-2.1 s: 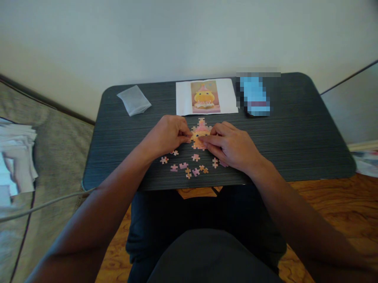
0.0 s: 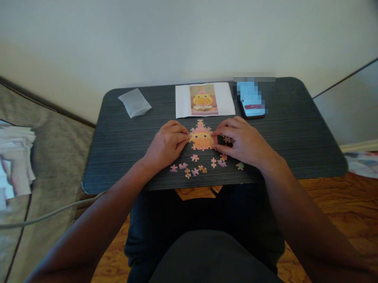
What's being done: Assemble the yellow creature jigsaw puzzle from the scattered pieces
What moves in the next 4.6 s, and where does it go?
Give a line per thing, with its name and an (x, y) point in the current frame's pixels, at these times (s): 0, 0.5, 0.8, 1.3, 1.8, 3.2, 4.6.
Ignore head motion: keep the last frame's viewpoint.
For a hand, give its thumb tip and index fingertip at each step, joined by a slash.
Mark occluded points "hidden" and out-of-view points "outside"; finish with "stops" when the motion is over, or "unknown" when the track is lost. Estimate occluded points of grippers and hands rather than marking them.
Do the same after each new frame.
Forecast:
left hand: (190, 138)/(192, 143) (190, 137)/(193, 142) (177, 129)/(180, 131) (173, 128)/(176, 125) (172, 130)/(177, 125) (168, 140)/(169, 140) (168, 140)/(170, 139)
right hand: (215, 145)/(213, 138) (215, 141)/(213, 137) (227, 123)/(224, 124) (225, 129)/(221, 128) (225, 130)/(222, 129) (229, 128)/(227, 129) (228, 127)/(226, 129)

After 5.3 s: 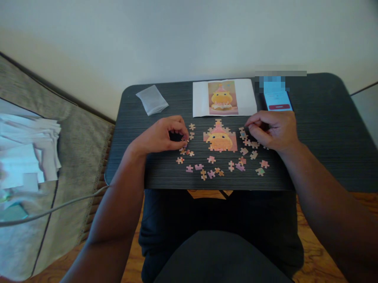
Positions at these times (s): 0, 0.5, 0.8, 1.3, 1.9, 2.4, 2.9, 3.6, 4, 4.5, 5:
left hand: (188, 145)/(189, 142) (190, 153)/(190, 152) (190, 151)/(191, 151) (189, 142)/(188, 143) (173, 228)/(185, 239) outside (192, 140)/(194, 141) (198, 128)/(196, 129) (198, 118)/(192, 123) (197, 117)/(190, 123) (204, 121)/(195, 130)
right hand: (249, 128)/(247, 129) (250, 128)/(247, 129) (250, 128)/(247, 129) (250, 128)/(248, 129) (273, 123)/(267, 125) (320, 205)/(307, 201) (272, 150)/(267, 146) (267, 151)/(264, 142) (256, 163)/(250, 155) (246, 164)/(244, 162) (246, 164)/(246, 162)

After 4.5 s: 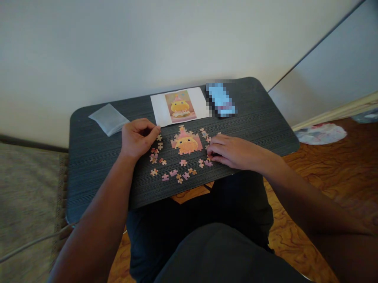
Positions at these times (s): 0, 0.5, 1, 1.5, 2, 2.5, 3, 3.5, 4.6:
peach puzzle piece: (210, 157) (210, 157) (207, 152) (200, 151) (193, 153) (194, 154) (191, 156) (176, 153) (175, 152)
left hand: (161, 128)/(156, 136) (167, 132)/(161, 141) (169, 134)/(164, 143) (183, 149)/(185, 150) (194, 161)/(191, 155) (193, 158)/(192, 157) (194, 163)/(185, 163) (176, 159)/(176, 157) (176, 155)/(172, 157)
right hand: (212, 159)/(211, 158) (213, 159)/(213, 157) (207, 156)/(208, 153) (200, 155)/(202, 153) (194, 158)/(199, 154) (196, 160)/(200, 159) (192, 162)/(196, 158) (192, 161)/(194, 158) (201, 157)/(202, 155)

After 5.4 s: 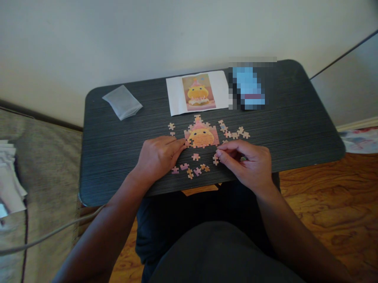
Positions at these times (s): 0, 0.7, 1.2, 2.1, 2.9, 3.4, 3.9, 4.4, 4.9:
peach puzzle piece: (187, 144) (187, 144) (187, 144) (183, 149) stops
left hand: (185, 146)/(184, 145) (186, 148)/(185, 146) (186, 147)/(185, 145) (183, 152)/(182, 150) (204, 173)/(196, 169) (208, 170)/(201, 167) (194, 176)/(190, 169) (186, 184)/(187, 178) (182, 185)/(190, 175)
right hand: (218, 153)/(219, 152) (219, 154)/(219, 152) (222, 152)/(221, 148) (238, 121)/(236, 124) (238, 121)/(237, 124) (237, 122)/(235, 124) (237, 121)/(235, 124) (237, 120)/(236, 123) (258, 106)/(250, 112)

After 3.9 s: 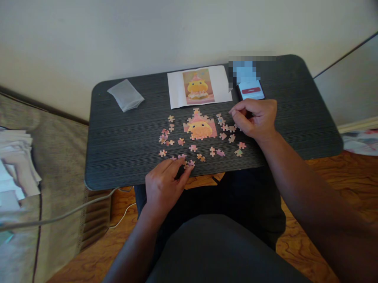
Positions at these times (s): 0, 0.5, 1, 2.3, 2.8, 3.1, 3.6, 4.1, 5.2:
yellowish pink puzzle piece: (170, 142) (170, 142) (170, 142) (170, 142) (170, 142) (170, 142) (170, 136) (191, 110) (190, 110)
left hand: (191, 166)/(187, 160) (182, 173)/(184, 167) (180, 174)/(187, 164) (162, 161)/(164, 150) (168, 145)/(172, 146) (168, 144)/(169, 144) (168, 136)/(167, 137) (192, 114)/(189, 111) (192, 111)/(188, 110)
right hand: (234, 114)/(232, 117) (233, 113)/(233, 116) (253, 98)/(247, 105) (245, 105)/(239, 109) (244, 105)/(239, 109) (242, 105)/(237, 111) (241, 105)/(237, 111) (227, 105)/(225, 111) (197, 115)/(195, 112)

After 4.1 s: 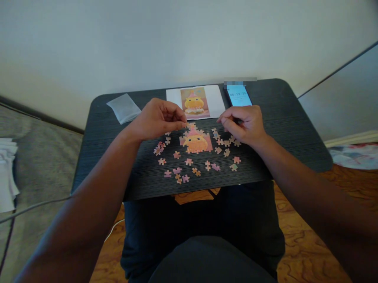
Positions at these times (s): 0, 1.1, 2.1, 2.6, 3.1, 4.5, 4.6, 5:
yellowish pink puzzle piece: (188, 125) (187, 126) (189, 126) (188, 127) (184, 135) (184, 142) stops
left hand: (189, 129)/(186, 126) (189, 127)/(185, 125) (187, 132)/(186, 129) (185, 131)/(185, 130) (182, 137)/(182, 137) (182, 149)/(181, 151) stops
right hand: (222, 122)/(220, 127) (194, 130)/(192, 127) (194, 128)/(194, 127) (194, 130)/(194, 128) (195, 130)/(195, 128) (196, 134)/(195, 136) stops

